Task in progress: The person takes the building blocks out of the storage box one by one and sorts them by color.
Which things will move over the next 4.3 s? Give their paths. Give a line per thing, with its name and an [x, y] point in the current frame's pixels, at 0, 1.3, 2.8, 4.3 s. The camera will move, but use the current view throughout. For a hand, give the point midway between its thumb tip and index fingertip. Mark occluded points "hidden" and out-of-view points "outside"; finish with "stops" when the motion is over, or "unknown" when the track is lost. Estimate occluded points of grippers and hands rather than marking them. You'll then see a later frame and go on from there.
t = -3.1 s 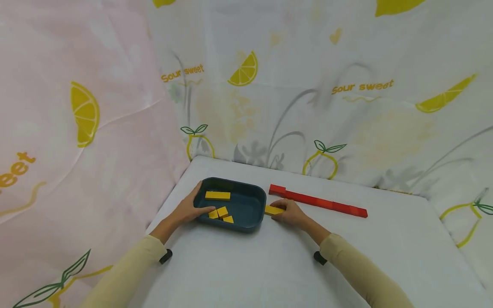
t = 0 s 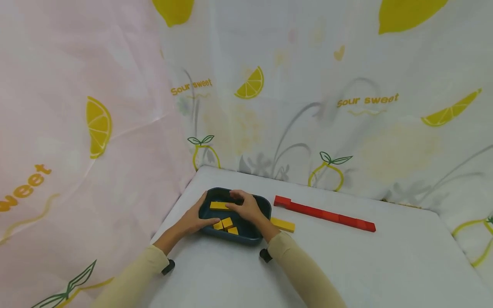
long yellow block: [222, 206] [222, 207] [224, 205] [300, 218]
right hand: [224, 199] [219, 208] [222, 207] [299, 221]

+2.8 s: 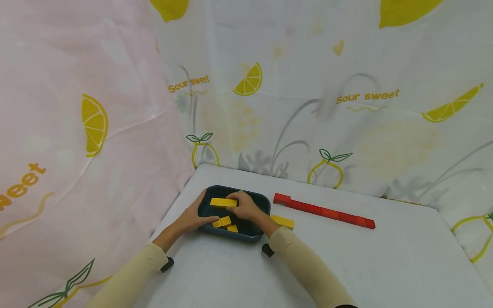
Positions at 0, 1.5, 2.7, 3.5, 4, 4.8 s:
long yellow block: [223, 203] [300, 216] [307, 229] stops
right hand: [222, 204] [298, 219] [305, 232] [303, 229] [301, 222] [251, 212]

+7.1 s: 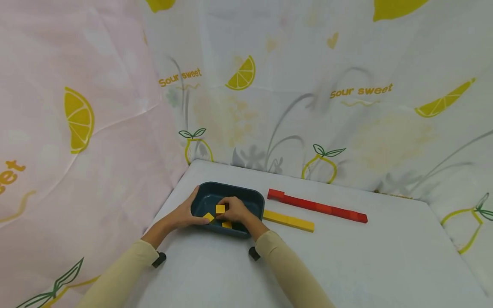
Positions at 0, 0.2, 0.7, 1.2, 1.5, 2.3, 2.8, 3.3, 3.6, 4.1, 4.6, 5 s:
small yellow cube: [220, 209] [219, 209] [222, 203] [236, 203] [262, 205] [309, 214] [320, 221] [321, 225] stops
right hand: [212, 213] [212, 213] [213, 206] [228, 206] [253, 210] [300, 217] [311, 223] [313, 228] stops

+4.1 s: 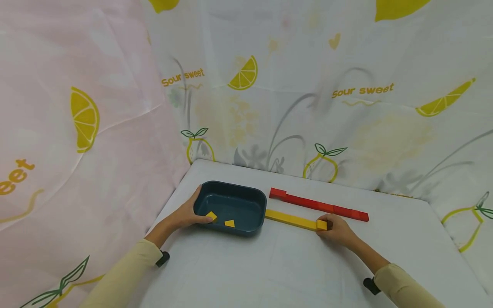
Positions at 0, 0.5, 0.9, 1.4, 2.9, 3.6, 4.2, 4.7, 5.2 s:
right hand: [314, 229] [314, 229] [313, 229] [311, 216] [218, 207] [205, 214] stops

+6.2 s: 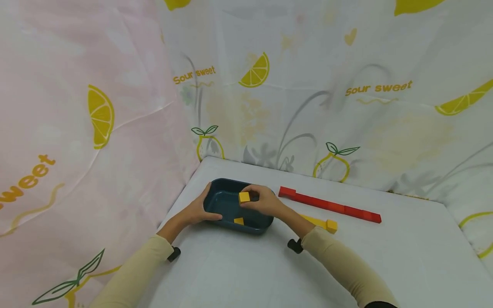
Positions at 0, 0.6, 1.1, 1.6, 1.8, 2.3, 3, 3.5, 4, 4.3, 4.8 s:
small yellow cube: [244, 197] [295, 201] [338, 207] [345, 223] [344, 227] stops
right hand: [237, 201] [287, 203] [329, 208] [338, 227] [336, 229] [334, 232] [334, 231] [334, 230] [333, 209] [304, 196] [258, 202]

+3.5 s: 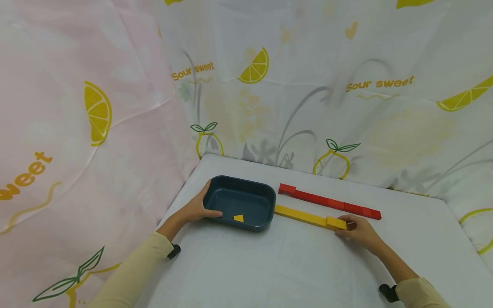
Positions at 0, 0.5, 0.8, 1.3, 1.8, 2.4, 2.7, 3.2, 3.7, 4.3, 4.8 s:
small yellow cube: [239, 218] [239, 218] [239, 218] [239, 218] [239, 218] [239, 218] [238, 217] [238, 214] [237, 207] [236, 201] [263, 188]
right hand: [334, 227] [333, 206] [304, 193] [257, 199] [238, 204] [231, 214] [230, 214] [229, 216] [226, 209] [228, 203] [254, 191]

